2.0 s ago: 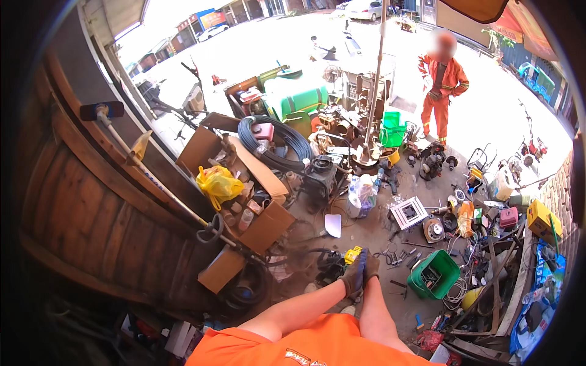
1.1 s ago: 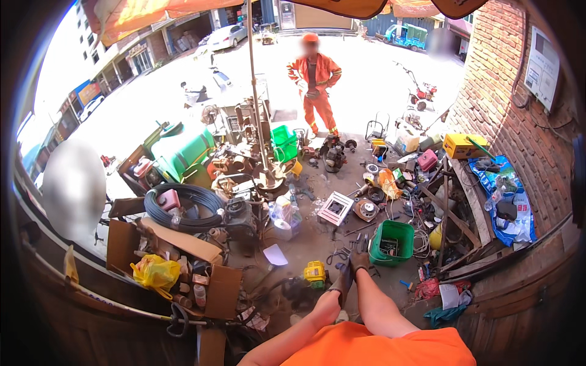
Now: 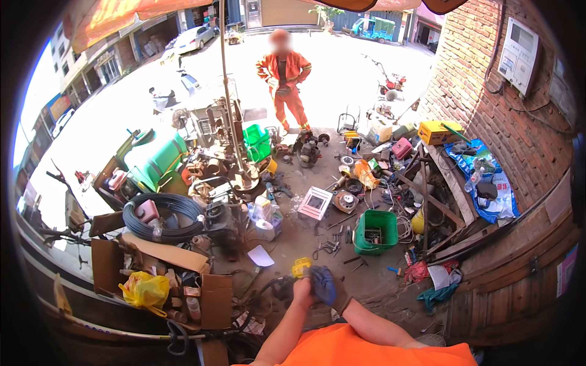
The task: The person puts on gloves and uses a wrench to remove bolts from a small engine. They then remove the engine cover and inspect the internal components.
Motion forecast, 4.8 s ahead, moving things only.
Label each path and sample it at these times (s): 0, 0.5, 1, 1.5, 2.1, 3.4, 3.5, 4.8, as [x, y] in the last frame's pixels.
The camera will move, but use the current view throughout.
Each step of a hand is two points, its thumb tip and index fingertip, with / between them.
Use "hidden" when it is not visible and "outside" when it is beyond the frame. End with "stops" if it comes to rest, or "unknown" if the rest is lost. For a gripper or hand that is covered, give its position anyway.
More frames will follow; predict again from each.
pair of dirty gray and blue work gloves: [319, 283] [309, 284] [301, 282] [295, 285] [297, 286] [301, 289] [301, 292] [189, 270]
left hand: [309, 274]/[314, 273] [298, 270]/[303, 267] [291, 271]/[295, 266] [285, 276]/[287, 269] [286, 283]/[289, 271] [307, 288]/[312, 282] [307, 288]/[312, 282] [201, 300]/[199, 301]
right hand: [323, 272]/[311, 270] [304, 289]/[297, 276] [301, 292]/[294, 283] [297, 285]/[290, 280] [291, 294]/[286, 284] [309, 283]/[309, 281] [311, 282]/[311, 281] [353, 297]/[354, 293]

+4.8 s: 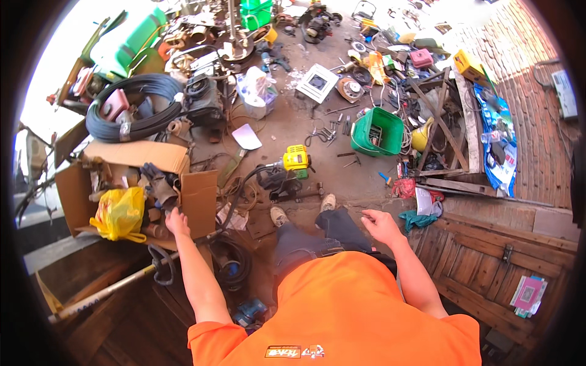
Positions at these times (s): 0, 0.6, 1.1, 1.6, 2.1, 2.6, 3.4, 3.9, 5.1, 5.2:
pair of dirty gray and blue work gloves: [161, 187] [182, 173] [182, 173] hidden hidden hidden hidden hidden hidden hidden
left hand: [178, 207]/[176, 208] [280, 209]/[276, 212] [320, 70]/[312, 59] outside outside outside [319, 4]/[317, 8] outside outside outside
right hand: [364, 220]/[364, 212] [402, 187]/[401, 184] [497, 75]/[493, 64] outside outside outside [395, 6]/[393, 10] outside outside outside

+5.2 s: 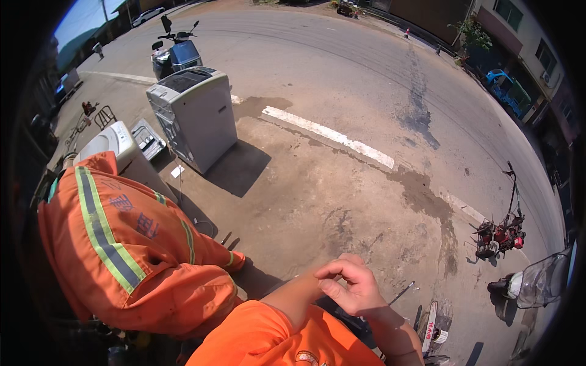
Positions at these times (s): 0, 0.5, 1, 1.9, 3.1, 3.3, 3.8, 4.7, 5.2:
clear plastic bag of small metal parts: hidden [87, 166] [87, 166] [78, 171] [79, 172] [78, 172] [85, 160] [230, 206] [318, 320]
left hand: [341, 284]/[341, 282] [287, 201]/[283, 202] [234, 181]/[232, 184] [100, 195]/[95, 204] [95, 184]/[96, 187] [93, 187]/[91, 192] [106, 174]/[103, 182] [245, 211]/[246, 227] [312, 293]/[310, 304]
right hand: [322, 287]/[319, 277] [329, 161]/[327, 167] [230, 130]/[231, 134] [88, 172]/[89, 171] [93, 180]/[89, 186] [91, 182]/[88, 187] [101, 174]/[97, 183] [236, 216]/[244, 222] [302, 284]/[312, 304]

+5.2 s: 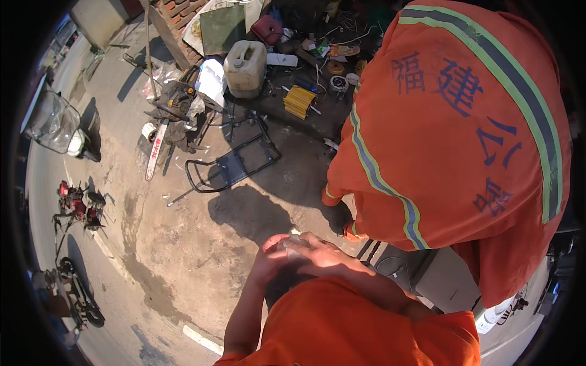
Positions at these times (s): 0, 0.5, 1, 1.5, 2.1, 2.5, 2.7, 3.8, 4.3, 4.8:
clear plastic bag of small metal parts: [291, 247] [276, 155] [328, 90] [380, 82] [418, 33] [464, 31] [469, 35] [476, 27] outside outside
left hand: [289, 253]/[290, 236] [272, 166]/[284, 153] [320, 96]/[332, 95] [374, 79]/[380, 86] [413, 30]/[418, 39] [425, 15]/[425, 21] [420, 18]/[419, 23] [425, 31]/[425, 34] [431, 38]/[431, 42] [433, 23]/[434, 27]
right hand: [303, 267]/[290, 242] [288, 163]/[283, 153] [334, 98]/[338, 87] [384, 88]/[388, 84] [424, 36]/[425, 36] [465, 33]/[469, 33] [471, 36]/[474, 38] [478, 28]/[479, 28] outside outside

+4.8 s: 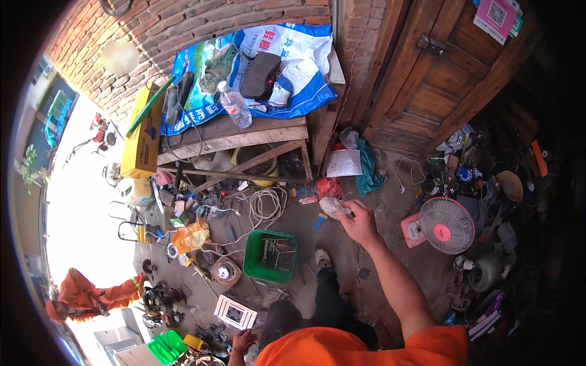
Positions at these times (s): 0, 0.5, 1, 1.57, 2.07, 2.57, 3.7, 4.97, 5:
clear plastic bag of small metal parts: [332, 208] [308, 91] hidden hidden hidden hidden hidden hidden hidden
white and blue work glove: [277, 94] [277, 94] [280, 99] [275, 95] [275, 79] [270, 60] [183, 316] [121, 304] [120, 303]
white and blue work glove: [282, 91] [282, 91] [284, 94] [275, 90] [274, 74] [268, 52] [179, 302] [122, 300] [121, 299]
left hand: [249, 332]/[251, 332] [306, 356]/[306, 355] [315, 353]/[318, 352] [341, 353]/[343, 351] [341, 350]/[343, 349] [333, 351]/[336, 349] [177, 350]/[171, 348] [129, 300]/[129, 301] [128, 298]/[128, 299]
right hand: [339, 211]/[343, 205] [305, 99]/[308, 97] [286, 94]/[285, 92] [270, 87]/[276, 87] [275, 48]/[276, 54] [291, 23]/[282, 29] [172, 291]/[170, 286] [127, 296]/[126, 295] [126, 294]/[125, 293]

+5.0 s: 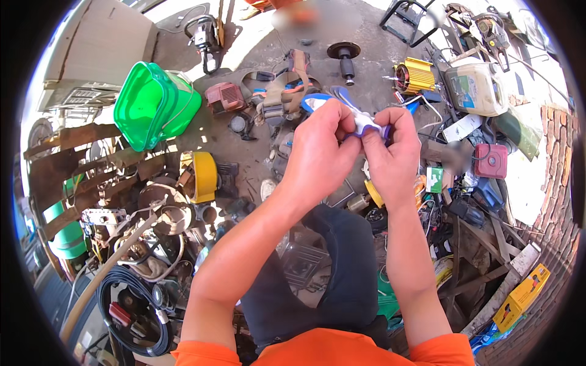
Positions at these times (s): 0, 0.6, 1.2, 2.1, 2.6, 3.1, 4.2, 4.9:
white and blue work glove: [339, 111] [332, 130] [254, 116] [242, 153] [286, 175] [284, 162] [221, 143] [210, 159]
white and blue work glove: [355, 115] [352, 143] [343, 157] [309, 164] [296, 176] [289, 179] hidden [258, 209]
left hand: [353, 142]/[345, 135] [335, 113]/[336, 108] [228, 102]/[230, 101] [224, 142]/[230, 136] [284, 167]/[288, 151] [280, 137]/[276, 133] [218, 106]/[231, 80] [195, 125]/[200, 98]
right hand: [368, 134]/[377, 129] [357, 122]/[371, 126] [361, 137]/[365, 128] [319, 146]/[312, 142] [287, 164]/[287, 163] [278, 161]/[297, 154] [244, 183]/[246, 177] [240, 197]/[241, 189]

